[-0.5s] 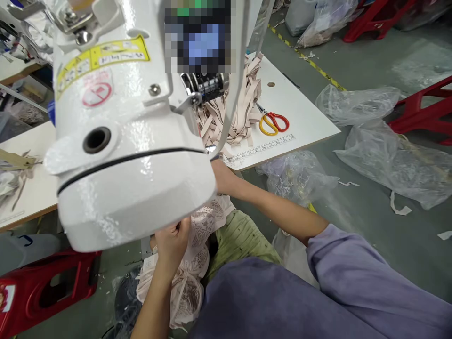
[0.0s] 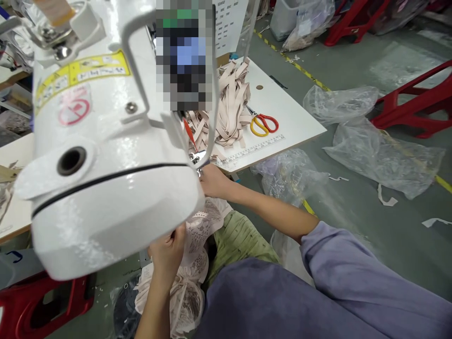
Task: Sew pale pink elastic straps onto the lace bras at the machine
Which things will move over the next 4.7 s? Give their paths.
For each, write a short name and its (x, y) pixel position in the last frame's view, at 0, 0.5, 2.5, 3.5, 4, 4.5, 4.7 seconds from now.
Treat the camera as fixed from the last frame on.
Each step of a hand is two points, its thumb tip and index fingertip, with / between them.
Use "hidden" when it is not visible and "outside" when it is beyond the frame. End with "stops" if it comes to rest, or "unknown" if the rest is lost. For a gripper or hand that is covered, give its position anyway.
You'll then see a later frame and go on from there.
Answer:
pale pink lace bra with straps: (205, 221) (199, 219) (211, 223) (211, 247) (235, 219) (238, 223) (219, 270)
left hand: (180, 220)/(184, 215) (173, 219)/(176, 228) (166, 238)/(169, 232) (205, 268)/(211, 255) unknown

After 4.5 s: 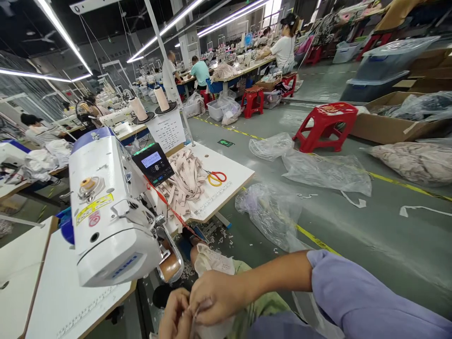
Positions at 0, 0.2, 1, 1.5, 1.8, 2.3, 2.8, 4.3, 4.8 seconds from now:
pale pink lace bra with straps: (212, 267) (197, 317) (191, 299) (190, 301) (191, 302) (183, 284) (184, 286) (188, 273) (186, 269)
left hand: (189, 299)/(188, 313) (182, 297)/(187, 297) (182, 305)/(183, 300) (181, 297)/(183, 293) (182, 291)/(187, 298) (169, 290)/(172, 276) (169, 291)/(172, 273) (171, 283)/(175, 271) (171, 281)/(172, 268)
right hand: (196, 322)/(196, 319) (188, 315)/(188, 318) (183, 282)/(182, 289) (188, 291)/(185, 297) (186, 291)/(185, 295) (177, 264)/(183, 268) (176, 270)/(172, 266) (177, 252)/(165, 254) (178, 251)/(168, 252)

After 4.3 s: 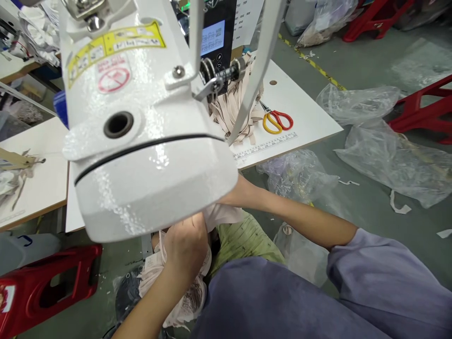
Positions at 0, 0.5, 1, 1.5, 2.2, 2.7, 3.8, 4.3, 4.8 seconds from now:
pale pink lace bra with straps: (219, 216) (218, 212) (216, 212) (224, 244) (208, 238) (204, 242) (228, 230) (221, 235) (210, 250)
red and yellow scissors: (274, 119) (274, 119) (274, 119) (274, 119) (274, 119) (274, 119) (289, 108) (297, 148) (229, 243)
left hand: (196, 217)/(202, 208) (197, 216)/(199, 205) (200, 219)/(196, 206) (204, 246)/(206, 255) (190, 237)/(193, 239) (188, 236)/(194, 233) (209, 226)/(206, 235) (199, 232)/(203, 230) (199, 236)/(206, 234)
right hand: (209, 191)/(194, 188) (212, 191)/(197, 188) (212, 195)/(200, 185) (216, 262)/(224, 260) (192, 242)/(193, 239) (198, 236)/(193, 222) (271, 134)/(265, 137) (293, 154)/(297, 147) (233, 245)/(225, 230)

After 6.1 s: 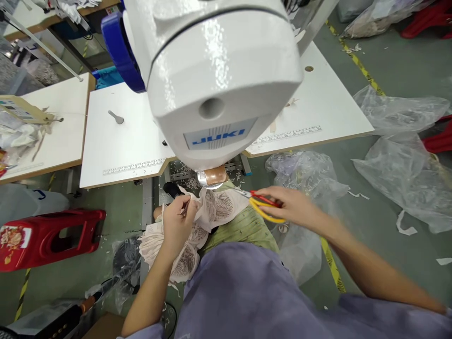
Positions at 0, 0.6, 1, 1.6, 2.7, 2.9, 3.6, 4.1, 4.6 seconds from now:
pale pink lace bra with straps: (215, 207) (221, 205) (241, 213) (230, 184) (224, 186) (220, 187) (223, 187) (222, 187) (235, 205)
red and yellow scissors: (261, 202) (309, 112) stops
left hand: (192, 202)/(193, 202) (204, 200)/(202, 205) (220, 189)/(220, 210) (209, 185)/(211, 176) (201, 185)/(203, 179) (197, 187)/(199, 180) (201, 187)/(204, 180) (198, 186)/(204, 180) (217, 213)/(219, 213)
right hand: (260, 206)/(254, 197) (244, 195)/(240, 188) (234, 176)/(230, 181) (217, 148)/(216, 150) (213, 159)/(210, 154) (216, 162)/(214, 159) (218, 156)/(216, 151) (223, 157)/(216, 158) unknown

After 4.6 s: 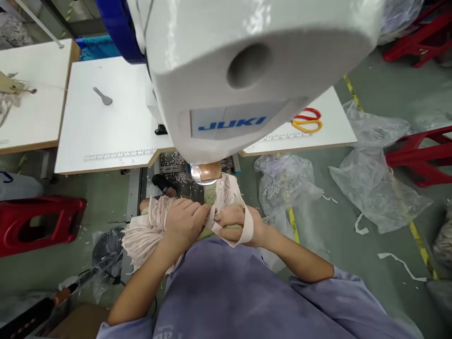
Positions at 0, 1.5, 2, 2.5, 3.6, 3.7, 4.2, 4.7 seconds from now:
pale pink lace bra with straps: (226, 202) (212, 191) (252, 194) (235, 195) (224, 208) (220, 203) (231, 220) (231, 221)
left hand: (207, 210)/(209, 210) (162, 171)/(155, 173) unknown

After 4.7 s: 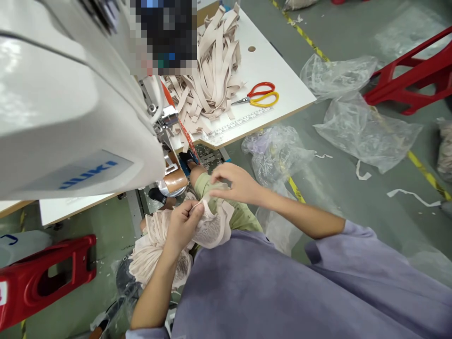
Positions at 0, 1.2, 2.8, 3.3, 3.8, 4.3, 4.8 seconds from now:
pale pink lace bra with straps: (212, 224) (207, 213) (191, 209) (191, 209) (190, 202) (185, 192) (187, 191)
left hand: (202, 205)/(203, 213) (195, 213)/(194, 211) (173, 187)/(176, 180) (169, 188)/(174, 181) (172, 189)/(174, 183) (162, 199)/(166, 193) (168, 201)/(168, 191)
right hand: (210, 198)/(213, 194) (190, 204)/(188, 207) unknown

